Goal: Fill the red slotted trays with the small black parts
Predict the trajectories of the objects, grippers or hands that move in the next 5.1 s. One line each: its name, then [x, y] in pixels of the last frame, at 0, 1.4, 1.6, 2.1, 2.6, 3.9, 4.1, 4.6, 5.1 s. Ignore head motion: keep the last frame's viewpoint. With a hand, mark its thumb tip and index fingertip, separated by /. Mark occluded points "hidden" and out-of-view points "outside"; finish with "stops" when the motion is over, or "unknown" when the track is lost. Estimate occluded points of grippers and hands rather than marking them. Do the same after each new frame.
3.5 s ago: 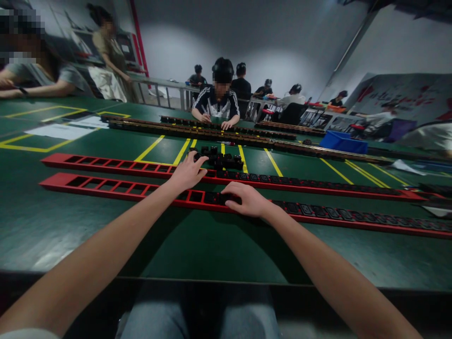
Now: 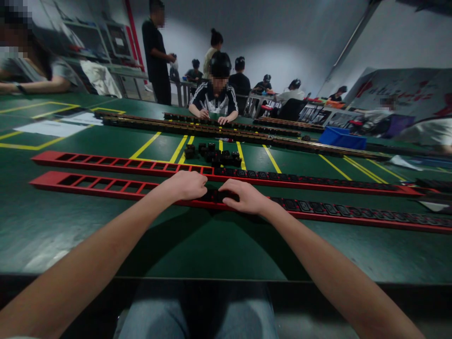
left hand: [203, 187]/[199, 189] [213, 189]/[203, 189] [213, 190]/[203, 191] [214, 190]/[202, 194] [220, 192]/[212, 196] stops
right hand: [224, 200]/[218, 193] [223, 200]/[217, 193] [223, 200]/[217, 193] [224, 200]/[218, 193] [224, 200]/[218, 195] [223, 201]/[218, 195] [223, 200]/[218, 194] [226, 188]/[225, 185] [237, 164]/[237, 158]

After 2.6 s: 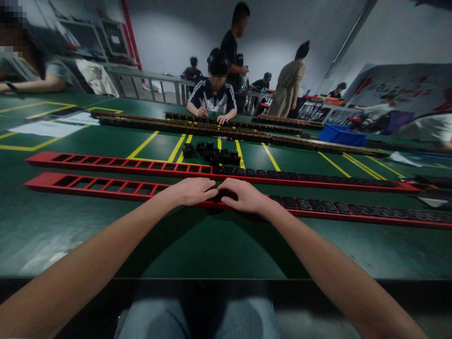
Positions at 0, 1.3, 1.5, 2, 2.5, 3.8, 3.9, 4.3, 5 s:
small black part: hidden hidden hidden hidden [237, 158] [251, 168] [250, 170] [245, 178] [240, 186]
right hand: [223, 200]/[216, 194] [222, 200]/[217, 194] [222, 199]/[217, 193] [225, 187]/[223, 184] [236, 162]/[235, 157] [251, 170]/[249, 160] [244, 179]/[245, 165] [242, 185]/[237, 171] [238, 191]/[233, 181]

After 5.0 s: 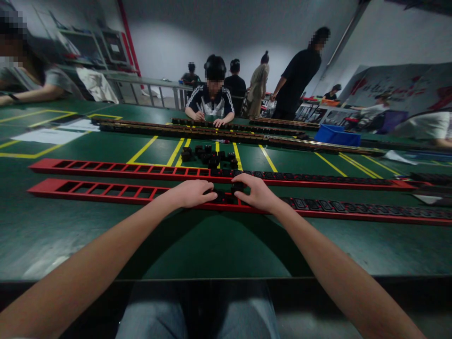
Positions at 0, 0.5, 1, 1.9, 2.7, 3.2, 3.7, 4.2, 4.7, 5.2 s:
small black part: [238, 187] [235, 192] [235, 192] [234, 198] stops
right hand: [236, 193]/[231, 183] [234, 196]/[229, 188] [232, 197]/[228, 190] [233, 189]/[230, 192] [233, 185]/[230, 192] [229, 197]/[226, 192] [228, 206]/[225, 192] stops

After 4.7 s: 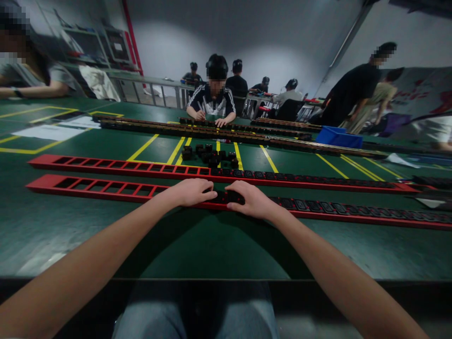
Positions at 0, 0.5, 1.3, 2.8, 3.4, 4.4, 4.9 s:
left hand: [218, 193]/[209, 196] [218, 194]/[209, 196] [218, 194]/[210, 196] [217, 194]/[208, 195] [210, 172]/[212, 169] stops

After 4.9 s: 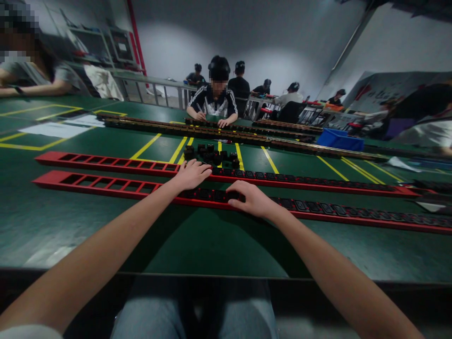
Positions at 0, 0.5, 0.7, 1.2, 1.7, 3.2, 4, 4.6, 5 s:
small black part: hidden [206, 159] [209, 164] [235, 186] [245, 183] [232, 194] [231, 195] [227, 196] [227, 199]
long red slotted tray: [222, 201] [222, 201] [222, 201] [222, 201] [222, 201] [212, 206] stops
left hand: [210, 170]/[211, 167] [207, 166]/[208, 155] [209, 168]/[211, 159] [229, 191]/[233, 182] [230, 200]/[244, 183] [220, 195]/[213, 197] stops
right hand: [229, 202]/[225, 194] [229, 201]/[225, 193] [229, 199]/[225, 187] [230, 198]/[230, 175] [246, 192]/[240, 179] [230, 206]/[225, 188] [229, 207]/[224, 188] [230, 202]/[223, 189] [232, 204]/[226, 196]

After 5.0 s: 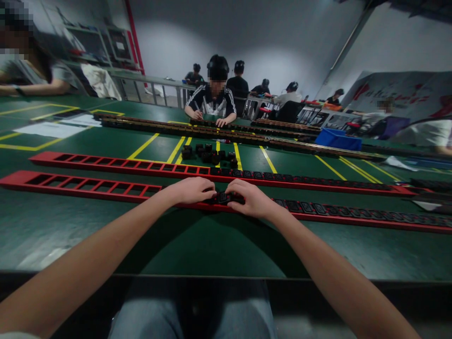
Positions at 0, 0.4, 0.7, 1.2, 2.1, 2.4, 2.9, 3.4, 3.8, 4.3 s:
right hand: [230, 203]/[224, 196] [231, 204]/[230, 197] [231, 203]/[230, 198] [230, 204]/[229, 198] [230, 203]/[224, 207] [229, 204]/[224, 208] [228, 206]/[219, 204] [227, 202]/[221, 199] [227, 198]/[224, 196] [228, 198]/[224, 196]

